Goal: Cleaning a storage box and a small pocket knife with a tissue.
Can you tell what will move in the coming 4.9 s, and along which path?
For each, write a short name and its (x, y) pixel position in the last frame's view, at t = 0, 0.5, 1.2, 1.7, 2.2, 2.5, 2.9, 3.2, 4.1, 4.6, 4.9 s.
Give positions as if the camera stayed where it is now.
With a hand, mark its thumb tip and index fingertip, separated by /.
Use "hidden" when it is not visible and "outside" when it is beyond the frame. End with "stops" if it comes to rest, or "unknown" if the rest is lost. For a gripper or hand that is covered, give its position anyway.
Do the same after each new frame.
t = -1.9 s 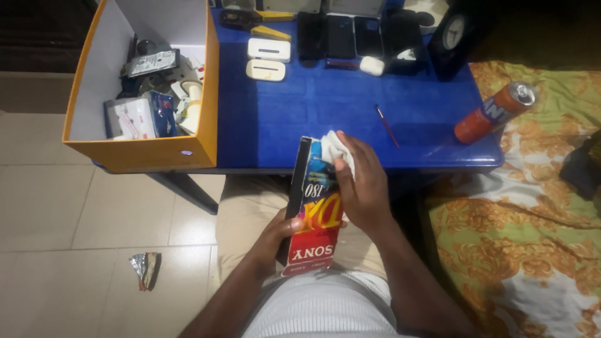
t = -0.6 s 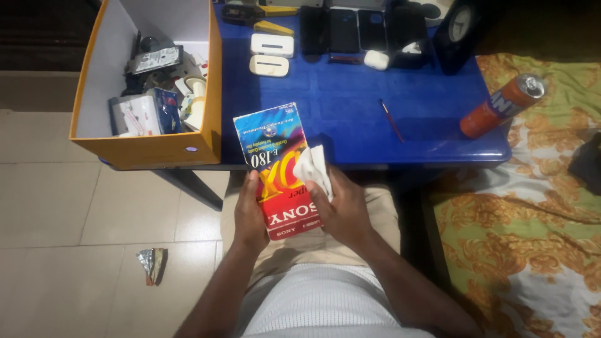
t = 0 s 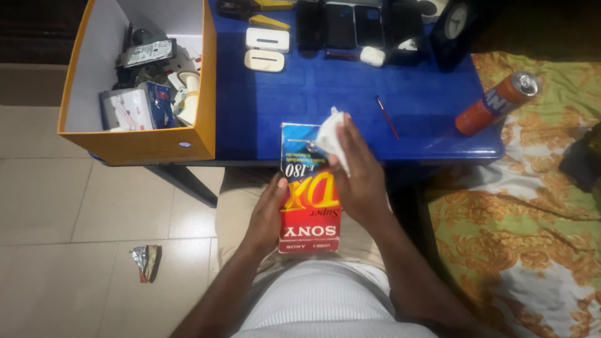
colorful Sony VHS tape box: (309, 186) (281, 169) (306, 183) (308, 177) (303, 177) (313, 177) (286, 156) (274, 142) (288, 146) (283, 143) (272, 133)
white tissue: (332, 137) (298, 169) (313, 165) (300, 172) (322, 154) (342, 131) (327, 159) (325, 164) (344, 157) (348, 157) (347, 153)
left hand: (281, 180)/(292, 172) (254, 169)/(269, 164) (270, 174)/(288, 169) (251, 171)/(289, 165) (287, 172)/(292, 163) (296, 174)/(301, 163) (269, 155)/(274, 149) (253, 143)/(260, 137) (269, 153)/(279, 144) (282, 163)/(283, 148) (285, 163)/(275, 141)
right hand: (336, 153)/(348, 122) (291, 207)/(280, 171) (303, 205)/(290, 174) (288, 214)/(275, 177) (321, 194)/(301, 166) (343, 151)/(343, 120) (329, 165)/(321, 155) (320, 170)/(314, 162) (321, 181)/(336, 143) (326, 169)/(348, 136) (329, 161)/(346, 131)

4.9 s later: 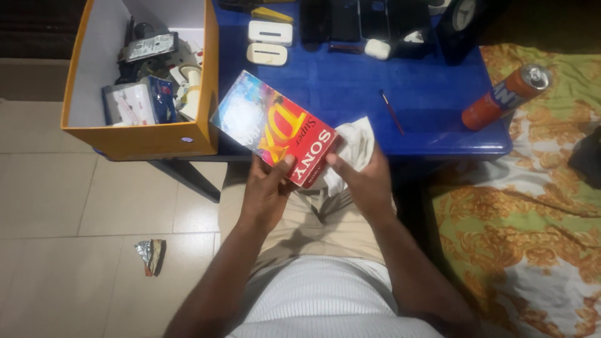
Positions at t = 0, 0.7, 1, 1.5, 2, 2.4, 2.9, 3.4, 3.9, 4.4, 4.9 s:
colorful Sony VHS tape box: (275, 128) (272, 125) (270, 126) (282, 143) (300, 142) (290, 136) (284, 134) (284, 136) (280, 121) (279, 120) (302, 137)
white tissue: (351, 148) (354, 144) (328, 155) (351, 135) (352, 153) (347, 142) (340, 156) (328, 179) (329, 176) (315, 168) (331, 167)
left hand: (288, 158)/(279, 136) (294, 158)/(292, 141) (298, 158)/(300, 154) (315, 172)/(313, 155) (321, 181)/(317, 165) (315, 175)/(309, 159) (315, 168)/(308, 156) (328, 186)/(294, 128) (322, 165)/(263, 122) (305, 154)/(285, 136) (308, 157)/(298, 144)
right hand: (333, 156)/(350, 126) (332, 156)/(355, 128) (316, 175)/(314, 155) (339, 161)/(342, 137) (346, 167)/(353, 133) (342, 155)/(343, 135) (331, 165)/(328, 146) (331, 169)/(315, 159) (329, 160)/(321, 149) (307, 195)/(327, 150) (333, 167)/(345, 130)

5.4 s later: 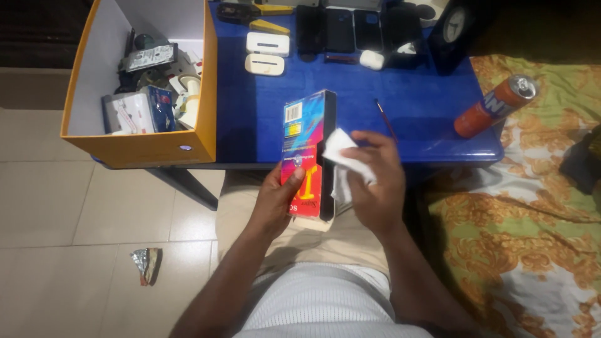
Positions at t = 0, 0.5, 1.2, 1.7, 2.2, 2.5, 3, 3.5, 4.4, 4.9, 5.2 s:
colorful Sony VHS tape box: (307, 155) (307, 155) (312, 168) (326, 173) (335, 176) (324, 166) (284, 143) (287, 129) (277, 131) (268, 134) (269, 133)
white tissue: (345, 161) (329, 170) (343, 155) (376, 135) (362, 137) (370, 127) (330, 167) (347, 155) (343, 166) (331, 176) (327, 170)
left hand: (298, 169)/(305, 158) (295, 166)/(300, 148) (306, 181)/(308, 162) (328, 200)/(304, 154) (328, 208)/(315, 173) (327, 196)/(302, 163) (292, 161)/(277, 148) (295, 174)/(286, 145) (307, 178)/(297, 152) (308, 173)/(301, 160) (310, 173)/(299, 160)
right hand: (355, 165)/(350, 149) (334, 197)/(324, 187) (350, 175)/(343, 153) (381, 147)/(380, 124) (381, 162)/(367, 143) (377, 150)/(369, 129) (326, 170)/(326, 145) (336, 161)/(339, 140) (328, 172)/(339, 147) (329, 171)/(330, 154) (323, 177)/(331, 156)

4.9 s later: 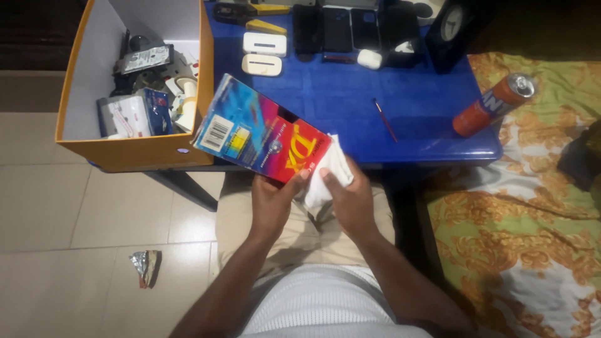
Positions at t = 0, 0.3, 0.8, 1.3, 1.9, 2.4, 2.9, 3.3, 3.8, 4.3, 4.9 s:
colorful Sony VHS tape box: (265, 131) (266, 131) (268, 120) (297, 137) (288, 137) (272, 139) (283, 147) (278, 148) (312, 172) (283, 156) (301, 172)
white tissue: (329, 174) (325, 168) (307, 174) (339, 150) (321, 160) (309, 163) (333, 168) (323, 164) (350, 150) (312, 142) (324, 129)
left hand: (305, 171)/(299, 158) (307, 171)/(297, 158) (293, 167)/(288, 153) (303, 177)/(309, 161) (265, 168)/(296, 162) (264, 172)/(289, 163) (284, 167)/(272, 147) (274, 164)/(265, 144) (302, 184)/(295, 162) (261, 162)/(269, 152) (278, 175)/(288, 153)
right hand: (327, 169)/(327, 151) (321, 175)/(329, 154) (306, 194)/(300, 167) (340, 174)/(333, 140) (294, 205)/(310, 154) (285, 201)/(297, 170) (313, 189)/(328, 157) (313, 180)/(325, 147) (337, 169)/(353, 130) (290, 195)/(291, 160) (308, 176)/(306, 142)

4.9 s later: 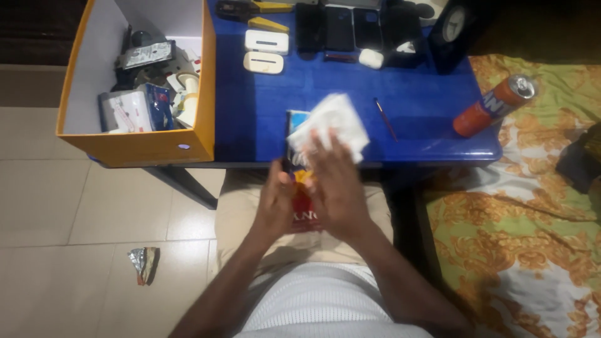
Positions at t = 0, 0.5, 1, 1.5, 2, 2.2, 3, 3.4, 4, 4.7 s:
colorful Sony VHS tape box: (305, 171) (287, 146) (320, 177) (321, 172) (280, 138) (272, 136) (281, 127) (285, 134) (282, 122) (289, 128)
white tissue: (331, 129) (298, 160) (355, 129) (355, 126) (323, 159) (323, 160) (336, 155) (340, 155) (330, 169) (330, 180)
left hand: (283, 173)/(292, 152) (249, 161)/(265, 141) (320, 192)/(304, 159) (317, 188)/(299, 157) (273, 149)/(267, 137) (264, 147)/(259, 135) (271, 150)/(265, 129) (286, 160)/(275, 139) (304, 169)/(277, 144) (314, 182)/(285, 148)
right hand: (314, 174)/(312, 141) (297, 210)/(279, 199) (342, 164)/(341, 130) (353, 155)/(359, 123) (318, 176)/(327, 147) (314, 175)/(325, 147) (316, 186)/(334, 141) (320, 178)/(337, 142) (326, 173)/(324, 146) (331, 168)/(320, 157)

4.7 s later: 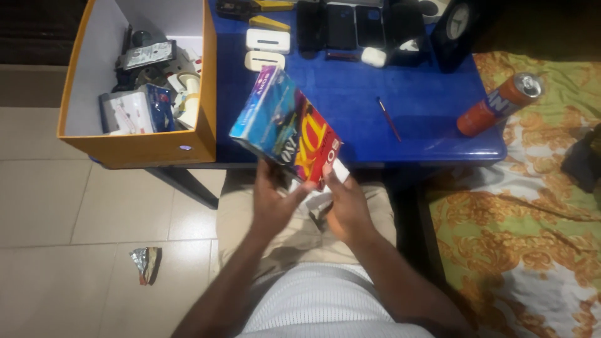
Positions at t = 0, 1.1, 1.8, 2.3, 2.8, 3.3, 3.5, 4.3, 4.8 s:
colorful Sony VHS tape box: (286, 127) (259, 130) (261, 131) (299, 161) (316, 176) (274, 139) (263, 128) (278, 126) (295, 117)
white tissue: (329, 178) (308, 176) (307, 168) (328, 147) (352, 129) (313, 155) (312, 162) (352, 181) (356, 175)
left hand: (312, 181)/(283, 146) (279, 162)/(246, 125) (264, 143)/(266, 135) (305, 170)/(300, 155) (323, 186)/(310, 160) (283, 151)/(271, 138) (271, 138)/(263, 129) (266, 142)/(268, 130) (295, 146)/(278, 121)
right hand: (329, 166)/(318, 155) (298, 185)/(304, 157) (308, 191)/(308, 160) (304, 204)/(335, 141) (330, 180)/(361, 124) (295, 200)/(320, 145) (295, 193)/(314, 148) (346, 157)/(347, 168) (341, 155)/(342, 141)

